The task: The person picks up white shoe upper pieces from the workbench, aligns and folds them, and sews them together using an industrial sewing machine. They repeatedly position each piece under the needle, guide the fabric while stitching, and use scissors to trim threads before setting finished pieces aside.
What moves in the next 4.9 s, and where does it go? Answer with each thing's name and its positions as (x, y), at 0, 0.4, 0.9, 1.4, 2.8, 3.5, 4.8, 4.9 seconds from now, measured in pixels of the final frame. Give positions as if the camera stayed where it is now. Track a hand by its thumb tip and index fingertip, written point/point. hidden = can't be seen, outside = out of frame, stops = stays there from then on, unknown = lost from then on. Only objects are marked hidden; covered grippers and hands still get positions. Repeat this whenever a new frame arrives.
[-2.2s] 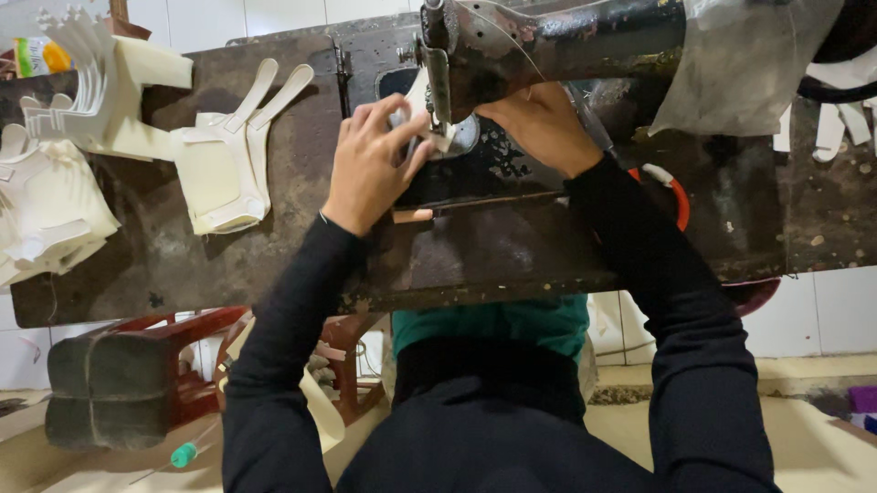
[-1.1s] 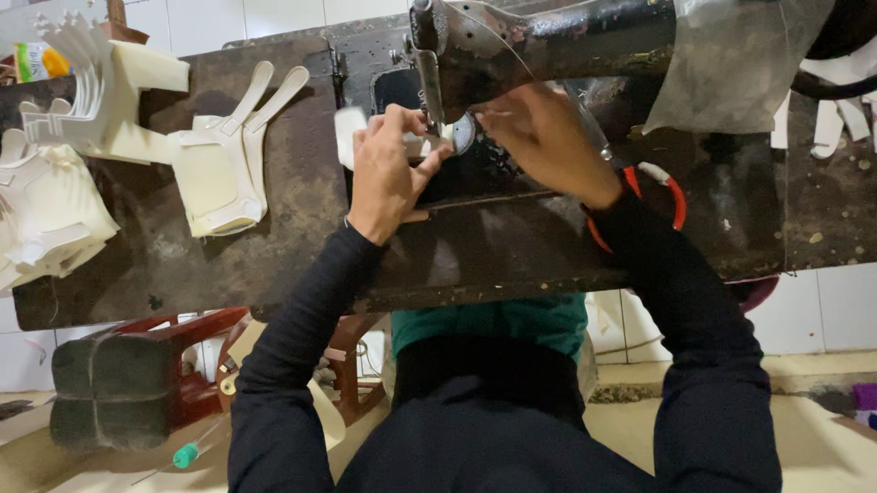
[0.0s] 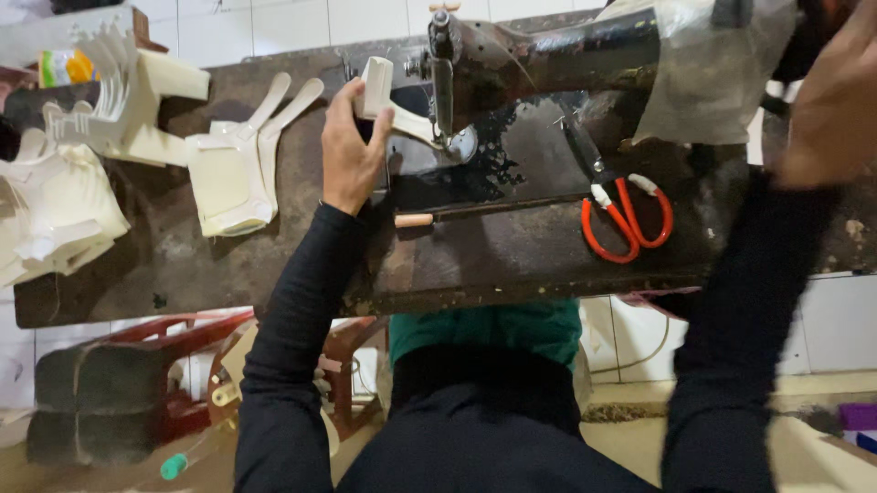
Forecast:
white shoe upper piece: (397, 115) (382, 124) (382, 124) (382, 124) (382, 124) (382, 124) (414, 131) (414, 129)
white rounded strip: hidden hidden (801, 138) outside (422, 299) (464, 240) (465, 130) (464, 129)
left hand: (383, 114)/(357, 88) (457, 185)/(461, 178) (743, 223)/(763, 209) (745, 235)/(748, 216) (426, 266)/(425, 270) (447, 236)/(451, 219) (418, 183)/(420, 162) (419, 180)/(420, 158)
right hand: (868, 11)/(869, 8) (675, 236)/(675, 238) (821, 163)/(834, 154) (861, 219)/(863, 205) (535, 173)/(534, 164) (461, 286)/(485, 214) (459, 129)/(461, 127) (459, 128)/(461, 127)

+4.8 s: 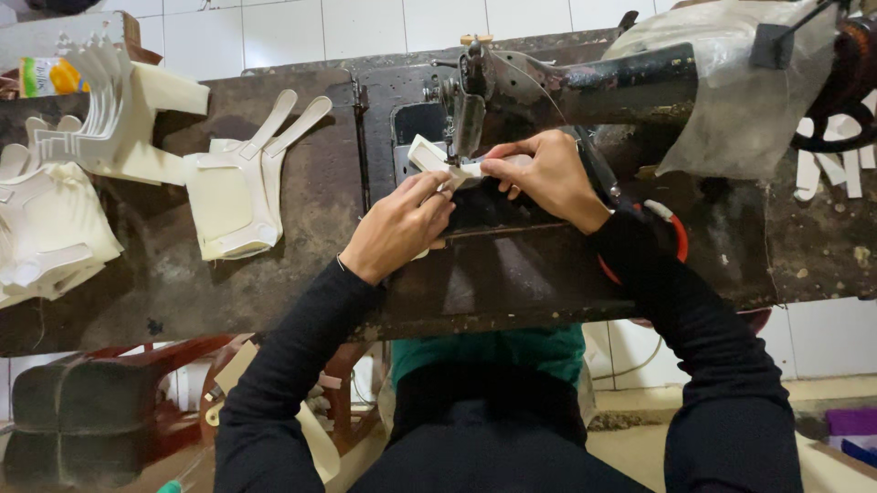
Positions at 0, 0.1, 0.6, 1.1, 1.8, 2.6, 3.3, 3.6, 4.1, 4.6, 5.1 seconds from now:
white shoe upper piece: (432, 157) (432, 156) (431, 156) (431, 150) (430, 150) (429, 141) (430, 138) (456, 229) (495, 213) (493, 206) (496, 203)
left hand: (445, 220)/(447, 198) (446, 217)/(447, 195) (448, 216)/(457, 181) (447, 213)/(459, 178) (438, 204)/(444, 185) (449, 196)/(451, 181) (447, 194)/(451, 178) (454, 186)/(443, 170) (454, 201)/(453, 189) (455, 186)/(451, 178) (457, 185)/(448, 174)
right hand: (487, 165)/(487, 161) (487, 163)/(488, 161) (484, 162)/(486, 157) (871, 48)/(873, 64) (496, 79)/(481, 61) (505, 174)/(495, 165) (504, 172)/(500, 159) (505, 113)/(504, 81) (507, 140)/(503, 117) (503, 135)/(503, 107) (504, 137)/(503, 121)

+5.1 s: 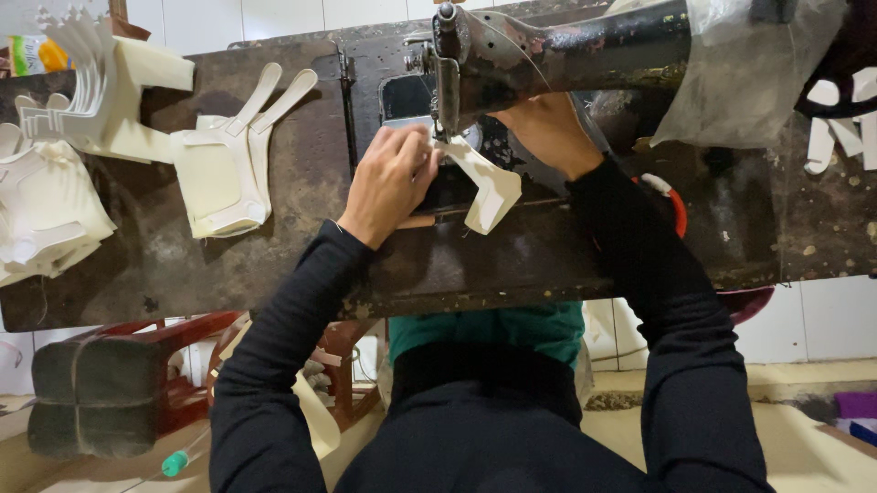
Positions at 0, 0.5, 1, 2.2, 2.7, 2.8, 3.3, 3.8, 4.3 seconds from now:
white shoe upper piece: (484, 175) (459, 163) (462, 157) (393, 96) (401, 81) (401, 78) (401, 54) (406, 32) (389, 39)
white rounded strip: hidden hidden hidden (449, 193) (445, 177) (445, 173) (447, 157) (445, 143) (444, 138)
left hand: (436, 154)/(426, 143) (429, 151)/(421, 141) (424, 147)/(420, 141) (444, 173)/(429, 138) (441, 169)/(432, 120) (444, 173)/(433, 121) (441, 171)/(435, 121) (440, 155)/(435, 122) (440, 148)/(438, 121)
right hand: (485, 104)/(485, 88) (492, 97)/(489, 76) (488, 101)/(488, 86) (492, 112)/(509, 119) (477, 168)/(464, 152) (478, 168)/(465, 152) (481, 171)/(465, 155) (496, 106)/(501, 106) (492, 112)/(485, 108)

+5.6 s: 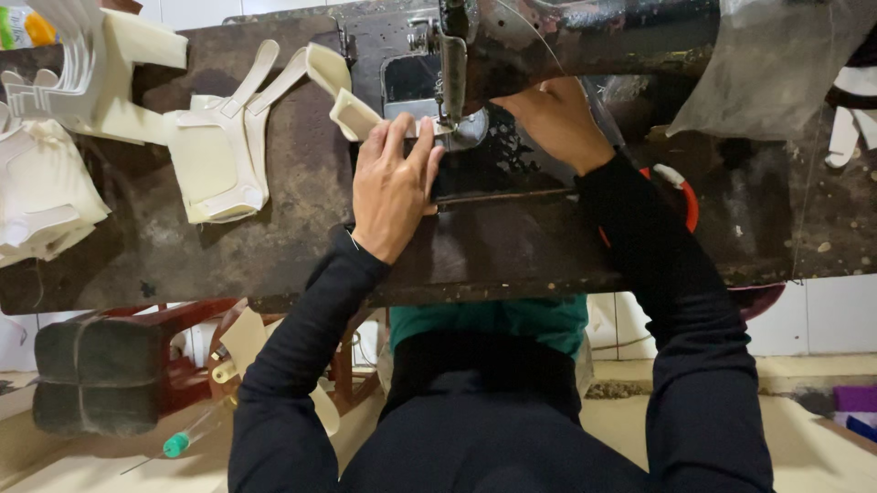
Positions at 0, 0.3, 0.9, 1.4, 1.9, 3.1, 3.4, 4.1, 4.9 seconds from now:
white shoe upper piece: (349, 112) (344, 161) (361, 194) (414, 225) (492, 236) (492, 185) (492, 177) (490, 169) (477, 168)
white rounded strip: (418, 129) (432, 140) (448, 145) (451, 162) (453, 161) hidden hidden hidden (419, 89)
black sewing machine handwheel: (858, 41) (858, 41) (858, 41) (858, 41) (858, 41) (858, 41) (858, 41) outside outside
left hand: (437, 151)/(424, 118) (445, 167)/(434, 136) (459, 169)/(455, 145) (447, 179)/(446, 154) (454, 198)/(453, 170) (449, 147)/(422, 109) (447, 141)/(424, 109) (440, 153)/(415, 140) (423, 155)/(405, 157)
right hand: (504, 92)/(499, 105) (495, 97)/(497, 100) (494, 94)/(494, 90) (492, 149)/(484, 134) (485, 162)/(467, 142) (553, 165)/(542, 152) (857, 71)/(863, 51) (857, 33)/(861, 28) (502, 101)/(518, 105)

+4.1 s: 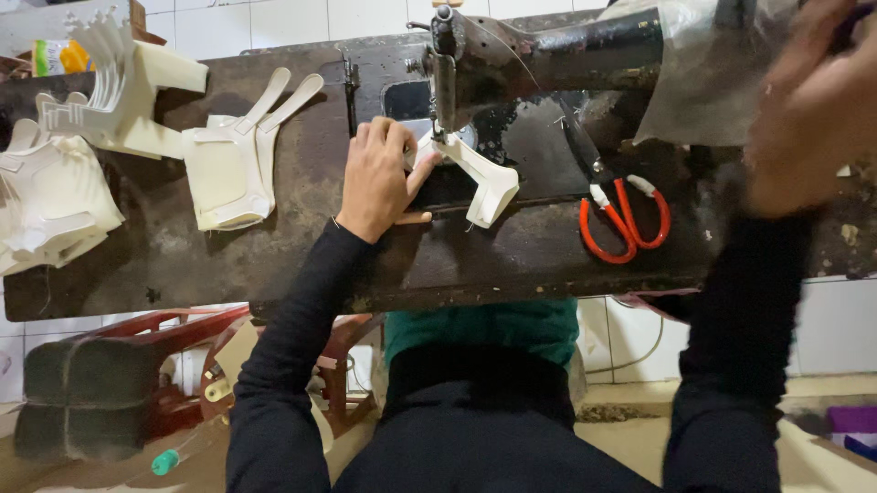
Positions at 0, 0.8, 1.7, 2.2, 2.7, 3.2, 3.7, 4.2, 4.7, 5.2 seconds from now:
white shoe upper piece: (478, 170) (466, 169) (409, 205) (387, 152) (385, 140) (383, 138) (386, 114) (391, 100) (395, 75) (376, 119)
white rounded strip: hidden (415, 99) (346, 143) (340, 96) (339, 87) (338, 83) (355, 57) (385, 40) (366, 53) (347, 66)
black sewing machine handwheel: (829, 48) (808, 46) (825, 27) (805, 45) (805, 45) (805, 45) (796, 40) (768, 23) stops
left hand: (433, 155)/(411, 144) (418, 157)/(402, 159) (363, 205)/(349, 209) (437, 181)/(423, 159) (422, 182)/(416, 166) (423, 178)/(414, 165) (422, 172)/(435, 135) (416, 177)/(425, 142) (402, 152)/(404, 138) (431, 164)/(422, 140)
right hand: (775, 45)/(778, 42) (488, 109)/(502, 114) (854, 38)/(852, 29) unknown

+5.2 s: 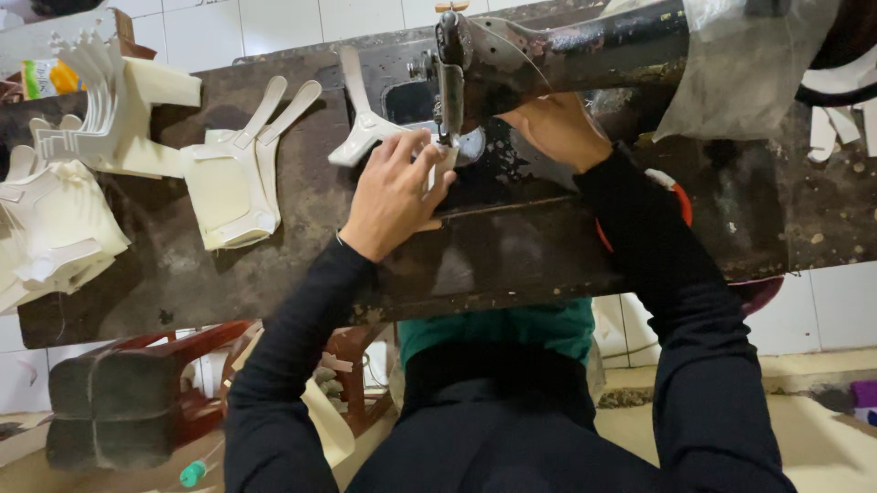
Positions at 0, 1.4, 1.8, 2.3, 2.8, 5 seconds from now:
white shoe upper piece: (388, 134) (480, 180) (489, 133) (444, 125) (412, 125) (406, 109)
white rounded strip: (355, 81) (476, 252) (452, 204) (420, 138) (384, 64) (335, 74)
left hand: (448, 178)/(438, 154) (454, 179)/(436, 144) (462, 192)/(439, 155) (443, 159)/(443, 128) (451, 182)/(441, 155) (372, 177)/(349, 146)
right hand: (494, 118)/(488, 98) (497, 110)/(488, 91) (492, 114)/(486, 103) (492, 114)/(484, 93) (490, 117)/(487, 104) (746, 88)/(744, 94)

